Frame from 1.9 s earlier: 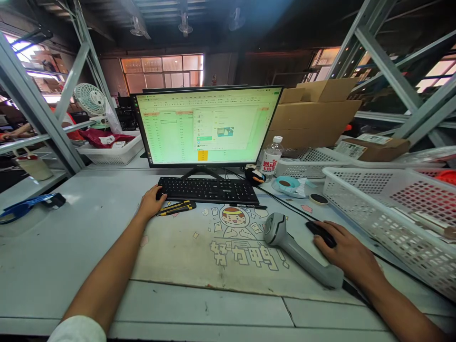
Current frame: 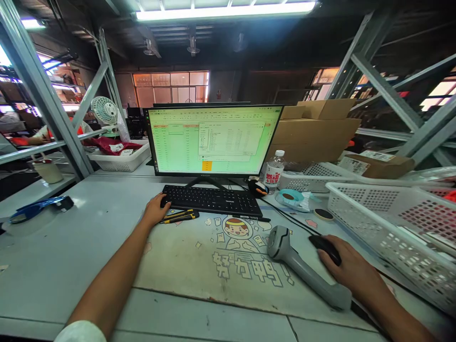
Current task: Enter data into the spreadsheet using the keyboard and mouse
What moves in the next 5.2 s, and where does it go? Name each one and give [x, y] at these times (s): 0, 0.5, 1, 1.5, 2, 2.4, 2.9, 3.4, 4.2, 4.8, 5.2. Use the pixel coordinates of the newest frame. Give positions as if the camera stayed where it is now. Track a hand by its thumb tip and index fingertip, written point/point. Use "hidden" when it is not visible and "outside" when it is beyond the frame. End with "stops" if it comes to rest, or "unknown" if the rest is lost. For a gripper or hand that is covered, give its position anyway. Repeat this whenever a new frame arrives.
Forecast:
black computer mouse: [326, 249] [325, 249] [325, 249] [325, 249] [327, 249] [326, 249] [327, 250] [334, 258] stops
right hand: [318, 249]/[320, 237] [318, 248]/[317, 236] [317, 248]/[315, 237] [318, 248]/[316, 236] [321, 247]/[318, 237] [320, 247]/[318, 236] [319, 247]/[319, 237] [227, 202]/[227, 195] [194, 199]/[193, 197] [195, 198]/[191, 195] [188, 198]/[186, 196]

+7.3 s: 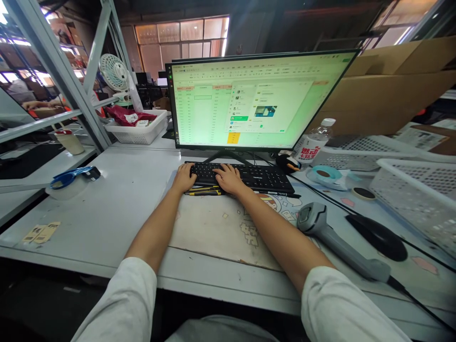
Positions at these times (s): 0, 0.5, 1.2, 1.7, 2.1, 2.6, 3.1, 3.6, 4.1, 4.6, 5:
right hand: [218, 175]/[213, 170] [219, 179]/[215, 178] [231, 178]/[226, 174] [231, 180]/[226, 175] [231, 180]/[225, 175] [231, 180]/[225, 175] [239, 179]/[235, 174] [237, 180]/[233, 174] [253, 177]/[248, 172] [247, 178]/[242, 173] [234, 175]/[236, 169]

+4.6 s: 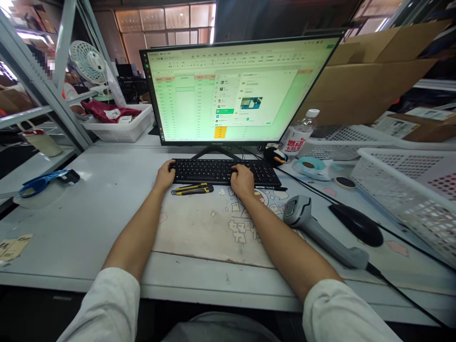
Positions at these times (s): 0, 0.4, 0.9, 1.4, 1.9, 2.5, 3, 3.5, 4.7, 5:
left hand: [172, 169]/[175, 161] [172, 169]/[176, 161] [173, 171]/[175, 160] [173, 171]/[176, 161] [185, 171]/[186, 167] [186, 173]/[187, 167] [186, 173]/[187, 167] [187, 173]/[185, 165] [178, 171]/[181, 167] [177, 171]/[182, 167]
right hand: [235, 173]/[230, 168] [222, 171]/[224, 165] [223, 169]/[225, 164] [222, 169]/[223, 166] [211, 176]/[209, 169] [208, 172]/[207, 168] [202, 172]/[198, 167] [212, 174]/[207, 170] [203, 172]/[199, 166] [209, 169]/[205, 167]

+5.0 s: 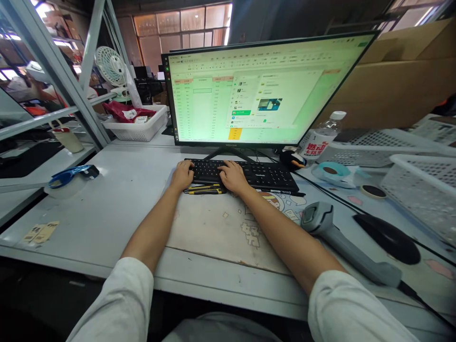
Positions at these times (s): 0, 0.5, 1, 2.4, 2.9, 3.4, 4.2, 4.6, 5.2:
right hand: [222, 171]/[217, 168] [222, 176]/[216, 172] [213, 172]/[208, 168] [240, 179]/[235, 172] [231, 176]/[227, 172] [221, 180]/[216, 174] [223, 175]/[218, 171] [222, 175]/[217, 173] [247, 189]/[238, 182]

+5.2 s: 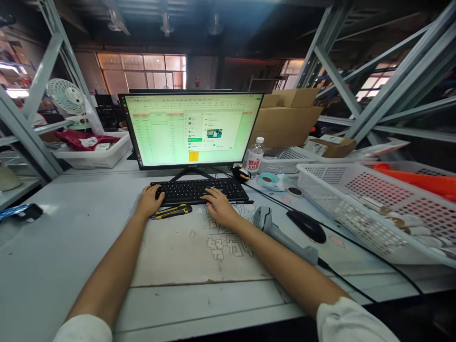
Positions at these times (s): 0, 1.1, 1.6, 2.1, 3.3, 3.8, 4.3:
black computer mouse: [307, 226] [302, 221] stops
left hand: [162, 193]/[161, 186] [162, 193]/[162, 187] [145, 192]/[148, 184] [154, 196]/[159, 182] [155, 192]/[159, 186] stops
right hand: [207, 204]/[200, 199] [296, 222]/[291, 212] unknown

